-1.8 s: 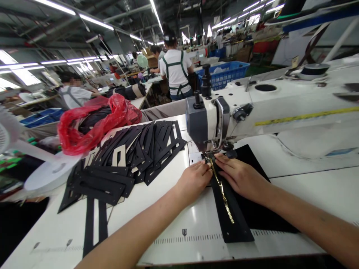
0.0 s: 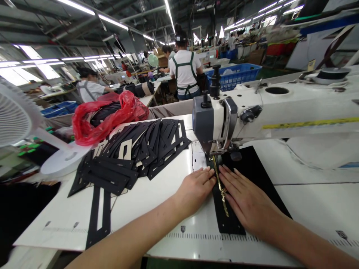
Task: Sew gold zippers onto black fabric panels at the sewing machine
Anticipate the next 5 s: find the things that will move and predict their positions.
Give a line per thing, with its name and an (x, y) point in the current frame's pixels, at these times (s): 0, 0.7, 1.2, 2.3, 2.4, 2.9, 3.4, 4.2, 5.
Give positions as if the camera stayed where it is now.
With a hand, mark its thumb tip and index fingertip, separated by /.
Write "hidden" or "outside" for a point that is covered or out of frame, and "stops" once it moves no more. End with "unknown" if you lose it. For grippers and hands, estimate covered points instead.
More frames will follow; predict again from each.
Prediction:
black panel with gold zipper and slotted trim: (241, 191) (239, 176) (235, 172) (234, 169) (234, 169) (235, 168) (234, 165) (234, 163) (232, 159)
left hand: (214, 185)/(218, 180) (214, 170)/(215, 169) (212, 169)/(215, 167) (214, 179)/(221, 172) (216, 180)/(222, 173) (209, 181)/(218, 175) (215, 174)/(213, 174) (210, 168)/(212, 170) (211, 168)/(214, 170)
right hand: (228, 193)/(217, 176) (226, 176)/(216, 163) (220, 167)/(210, 158) (220, 164)/(223, 165) (220, 161)/(222, 163) (223, 182)/(218, 168) (225, 172)/(219, 173) (227, 171)/(214, 166) (223, 167)/(214, 162)

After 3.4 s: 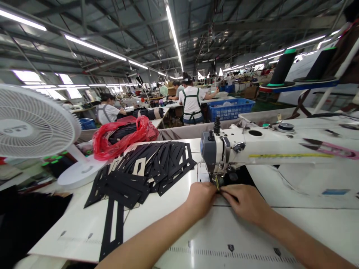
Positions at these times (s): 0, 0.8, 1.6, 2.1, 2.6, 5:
black panel with gold zipper and slotted trim: (233, 185) (233, 184) (231, 181) (230, 180) (233, 178) (244, 197)
left hand: (217, 193)/(215, 193) (213, 188)/(214, 190) (214, 188)/(216, 189) (213, 186)/(215, 187) (213, 186)/(215, 188) (218, 224)/(231, 222)
right hand: (225, 191)/(221, 192) (227, 191)/(216, 186) (224, 187)/(216, 183) stops

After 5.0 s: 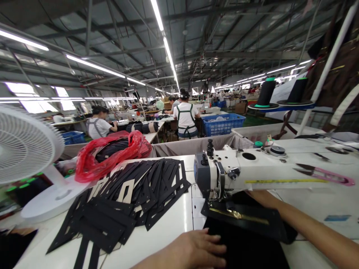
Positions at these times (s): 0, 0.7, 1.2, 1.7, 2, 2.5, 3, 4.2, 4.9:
black panel with gold zipper and slotted trim: (244, 232) (254, 239) (254, 242) (253, 238) (254, 238) (253, 243) (253, 239) (253, 231) (256, 232)
left hand: outside outside (207, 212)/(209, 213) (207, 218)/(210, 216) (210, 215)/(210, 216) (211, 215)/(213, 217) (206, 217)/(211, 216) (207, 209)/(208, 212) (208, 210)/(208, 213)

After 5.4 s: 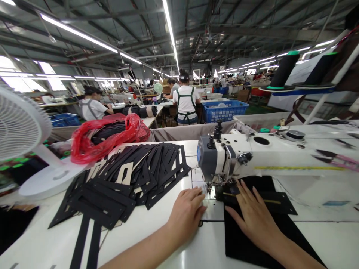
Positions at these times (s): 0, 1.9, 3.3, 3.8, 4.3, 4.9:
black fabric panel with gold zipper: hidden hidden hidden hidden outside (224, 264)
black slotted zipper trim piece: (103, 202) (98, 206) hidden hidden hidden (159, 227)
left hand: (203, 207)/(208, 196) (83, 231)/(77, 209) unknown

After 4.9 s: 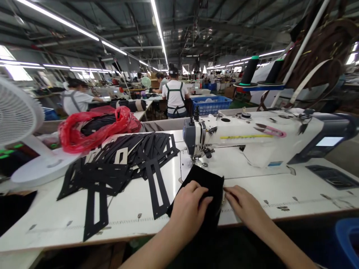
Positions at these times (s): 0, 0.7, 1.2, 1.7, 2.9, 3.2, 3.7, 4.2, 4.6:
black fabric panel with gold zipper: (201, 200) (227, 199) (221, 202) (218, 197) (220, 199) (222, 199) (220, 191) stops
black slotted zipper trim piece: (157, 187) (157, 187) (157, 187) (157, 187) (157, 187) (157, 187) (157, 187) (156, 183) (168, 208)
left hand: (207, 198)/(208, 194) (225, 188)/(217, 194) (205, 194)/(203, 191) (186, 186)/(194, 184) (207, 217)/(199, 175) (210, 223)/(201, 178) (208, 210)/(199, 172) (179, 235)/(174, 193) (162, 242)/(171, 205)
right hand: (229, 193)/(224, 191) (234, 178)/(234, 184) (234, 187)/(240, 162) (209, 236)/(196, 215) (204, 186)/(201, 172) (206, 185)/(210, 169) (203, 192)/(200, 176) (204, 192)/(200, 176) (200, 194)/(200, 176)

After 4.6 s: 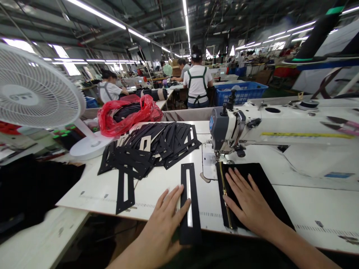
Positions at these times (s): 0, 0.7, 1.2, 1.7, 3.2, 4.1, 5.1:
black fabric panel with gold zipper: (250, 197) (251, 204) (253, 207) (251, 206) (249, 204) (250, 205) (248, 185)
black slotted zipper trim piece: (190, 203) (207, 199) (224, 204) (222, 202) (223, 204) (220, 205) (226, 187)
left hand: (183, 235)/(193, 202) (199, 182)/(209, 172) (218, 183)/(222, 180) (217, 184)/(222, 179) (218, 183)/(220, 181) (214, 183)/(219, 182) (223, 171)/(224, 172)
right hand: (225, 196)/(225, 175) (231, 191)/(223, 175) (231, 188)/(222, 172) (226, 189)/(221, 172) (227, 186)/(219, 171) (229, 188)/(224, 172) (233, 179)/(225, 165)

